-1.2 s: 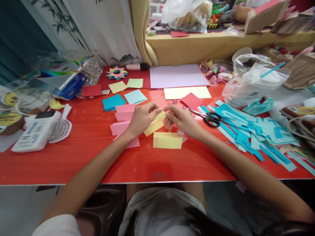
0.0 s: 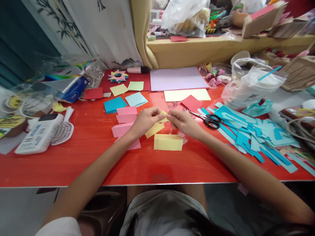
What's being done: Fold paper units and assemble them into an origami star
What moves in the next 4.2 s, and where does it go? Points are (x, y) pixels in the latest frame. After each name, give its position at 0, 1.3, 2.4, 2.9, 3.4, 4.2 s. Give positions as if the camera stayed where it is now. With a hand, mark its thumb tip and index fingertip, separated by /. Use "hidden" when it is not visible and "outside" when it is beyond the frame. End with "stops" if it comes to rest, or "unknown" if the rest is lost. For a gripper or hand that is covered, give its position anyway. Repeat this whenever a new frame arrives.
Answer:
small yellow folded paper: (164, 117) (165, 111) (167, 106) (166, 109) stops
left hand: (166, 114)/(161, 120) (161, 111)/(159, 115) (160, 109)/(161, 107) (162, 111)/(161, 110) (161, 111)/(164, 110) (165, 111)/(163, 111)
right hand: (167, 116)/(174, 124) (171, 109)/(172, 118) (174, 107)/(173, 104) (170, 111)/(170, 109) (172, 110)/(170, 109) (173, 111)/(168, 109)

